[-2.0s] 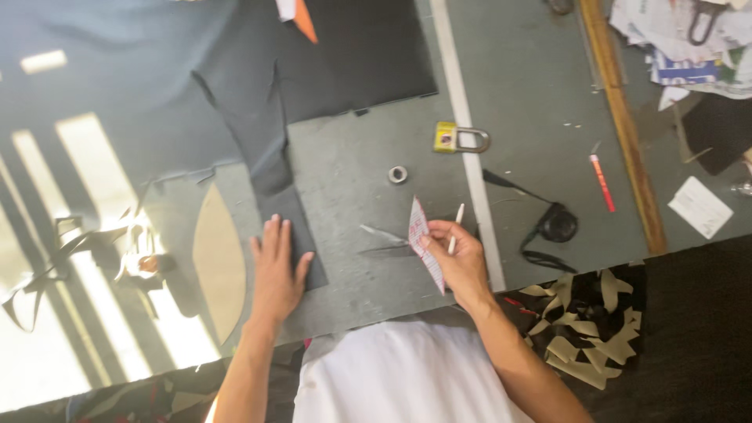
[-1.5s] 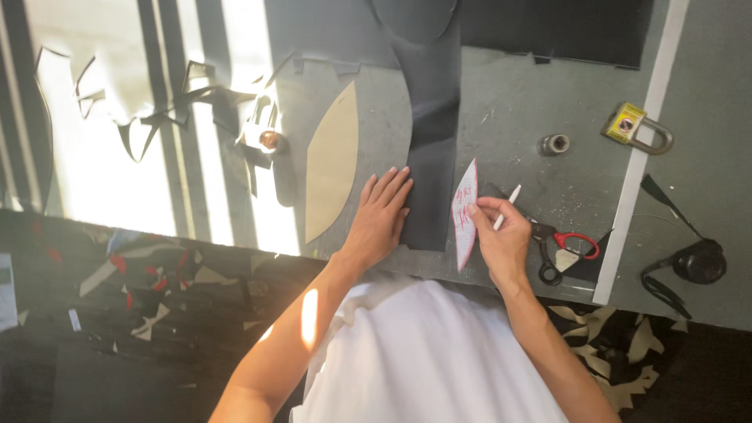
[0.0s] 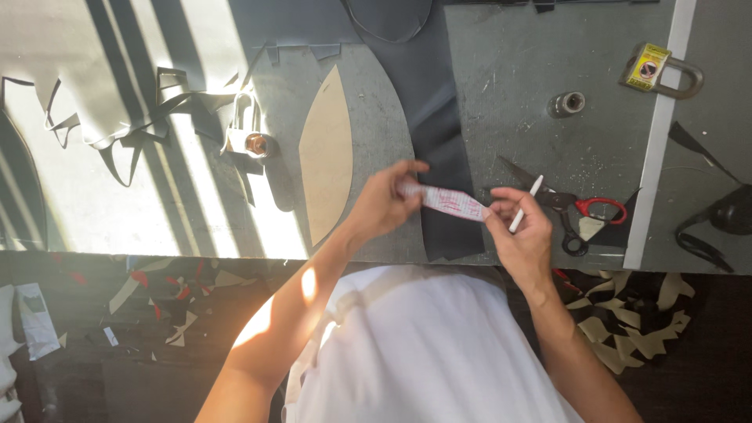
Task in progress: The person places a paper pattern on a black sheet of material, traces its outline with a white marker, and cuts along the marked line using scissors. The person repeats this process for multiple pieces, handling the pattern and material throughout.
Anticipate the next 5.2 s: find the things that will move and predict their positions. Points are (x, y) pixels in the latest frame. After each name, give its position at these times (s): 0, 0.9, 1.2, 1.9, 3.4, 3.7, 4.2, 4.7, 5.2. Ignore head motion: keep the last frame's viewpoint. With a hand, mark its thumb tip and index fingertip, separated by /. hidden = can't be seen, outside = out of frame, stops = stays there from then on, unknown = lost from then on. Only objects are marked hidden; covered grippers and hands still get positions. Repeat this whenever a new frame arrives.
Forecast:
small white paper pattern with red writing: (451, 202) (448, 185) stops
white marker pen: (526, 203) (494, 216) (497, 218) (508, 225) stops
left hand: (424, 196)/(430, 168) (452, 207)/(453, 174) (452, 211)/(451, 172) (450, 220)/(447, 171) (445, 231)/(454, 174) (443, 233)/(454, 168) (442, 236)/(445, 161) stops
right hand: (485, 210)/(492, 191) (455, 221)/(465, 223) (459, 219)/(469, 220) (461, 231)/(480, 228) (461, 236)/(480, 231) stops

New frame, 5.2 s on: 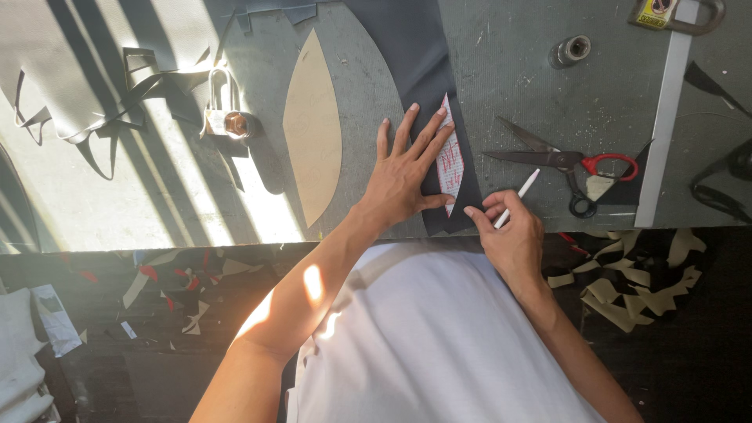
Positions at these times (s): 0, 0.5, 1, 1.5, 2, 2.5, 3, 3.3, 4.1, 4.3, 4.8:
white marker pen: (517, 199) (520, 199) (554, 187) (637, 71) (631, 96) stops
scissors with red and black handles: (565, 160) (565, 160) (565, 160) (565, 160) (565, 160) (579, 174) (559, 176) (552, 179) (534, 202) (497, 242) (414, 307)
left hand: (450, 212)/(449, 123) (451, 212)/(451, 123) (449, 211)/(452, 122) (449, 213)/(449, 123) (443, 212)/(449, 128) (458, 215)/(457, 130) (444, 212)/(444, 126) (440, 213)/(441, 127) (436, 217)/(439, 131) (435, 218)/(438, 133) (433, 220)/(433, 136)
right hand: (467, 212)/(486, 206) (469, 213)/(488, 206) (501, 195)/(510, 191) (609, 106)/(618, 107) (587, 178)/(595, 160) (573, 215)/(583, 184) (537, 227)/(558, 191) (529, 229)/(548, 197) (512, 247)/(543, 214) (476, 283)/(498, 255) (381, 341)/(390, 328)

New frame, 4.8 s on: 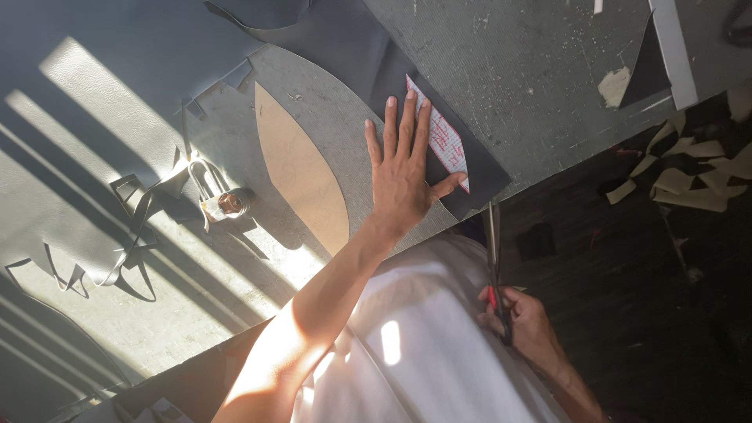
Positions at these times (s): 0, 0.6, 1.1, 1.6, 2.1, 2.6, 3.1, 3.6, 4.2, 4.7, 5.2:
scissors with red and black handles: (495, 273) (479, 272) (476, 273) (475, 271) (476, 261) (479, 253) (481, 242) (481, 232) (482, 221) (481, 212) (482, 208)
right hand: (477, 319)/(480, 302) (457, 314)/(464, 296) (455, 314)/(463, 296) (453, 314)/(461, 297) (454, 305)/(463, 292) (455, 297)/(467, 284) (455, 287)/(468, 273) (457, 273)/(470, 261) (461, 264)/(474, 254) (460, 257)/(474, 247) (463, 256)/(475, 245)

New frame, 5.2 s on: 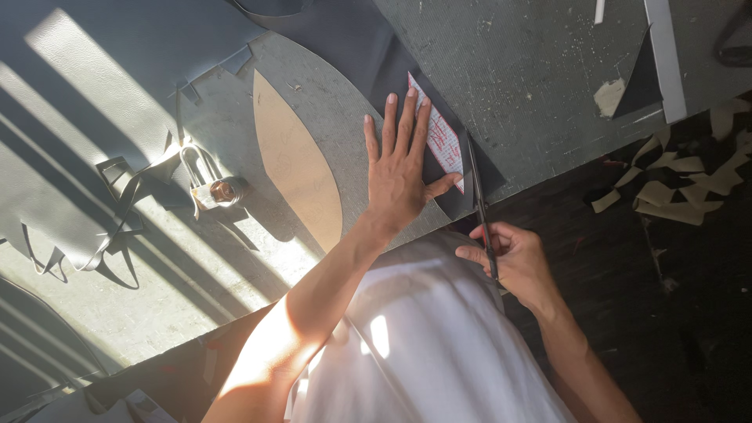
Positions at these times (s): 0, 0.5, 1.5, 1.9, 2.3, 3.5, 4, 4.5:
scissors with red and black handles: (481, 206) (573, 72) outside (412, 30) (227, 159) (551, 39) (584, 160) (571, 179)
small metal socket: hidden outside (465, 9) (456, 22) (442, 41) stops
left hand: (463, 186)/(424, 103) (465, 188)/(430, 101) (493, 121)/(426, 20) (486, 109)/(437, 30) (509, 100)/outside (502, 121)/(431, 27) (484, 161)/(442, 123) (478, 162)/(444, 127)
right hand: (461, 254)/(473, 243) (526, 133)/(553, 109) (468, 27)/outside (395, 70)/(406, 31) (269, 156)/(242, 135) (520, 101)/(560, 40) (611, 220)/(593, 187) (602, 234)/(591, 207)

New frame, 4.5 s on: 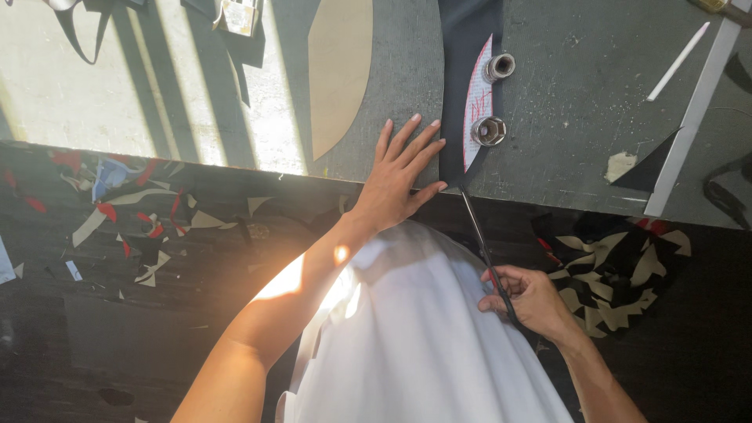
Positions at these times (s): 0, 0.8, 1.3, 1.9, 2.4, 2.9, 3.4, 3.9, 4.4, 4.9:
scissors with red and black handles: (485, 255) (485, 251) (485, 251) (490, 252) (487, 251) (484, 250) (480, 250) (473, 248) (465, 242) (460, 235)
right hand: (478, 307)/(482, 285) (477, 304)/(484, 282) (476, 305)/(486, 283) (482, 304)/(487, 282) (478, 303)/(487, 285) (474, 303)/(483, 284) (468, 301)/(478, 284) (456, 295)/(467, 282) (446, 286)/(457, 275) (439, 277)/(447, 268)

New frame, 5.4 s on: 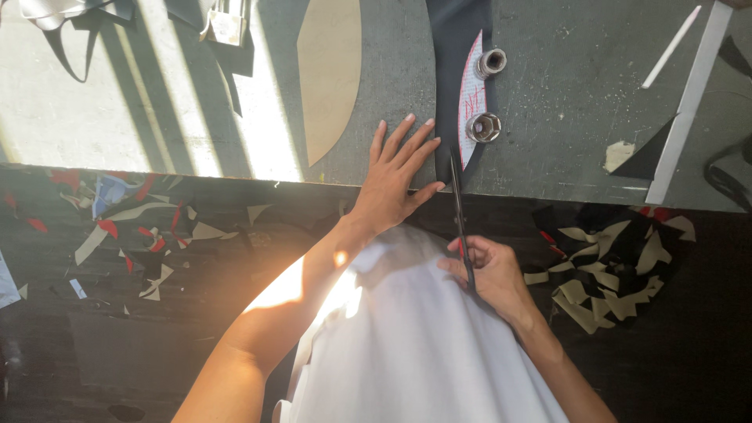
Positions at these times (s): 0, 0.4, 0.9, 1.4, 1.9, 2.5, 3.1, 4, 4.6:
scissors with red and black handles: (461, 221) (459, 214) (455, 205) (452, 190) (451, 185) (446, 188) (443, 174) (435, 156) (429, 140)
left hand: (441, 188)/(437, 140) (441, 188)/(437, 139) (440, 187)/(437, 140) (438, 185)/(437, 140) (429, 163)/(437, 133) (443, 75)/(451, 33) stops
right hand: (440, 265)/(448, 251) (438, 257)/(446, 246) (434, 246)/(440, 235) (429, 231)/(437, 222) (426, 231)/(435, 221) (419, 229)/(429, 222) (411, 212)/(419, 207) (401, 185)/(411, 183) (393, 168)/(401, 168)

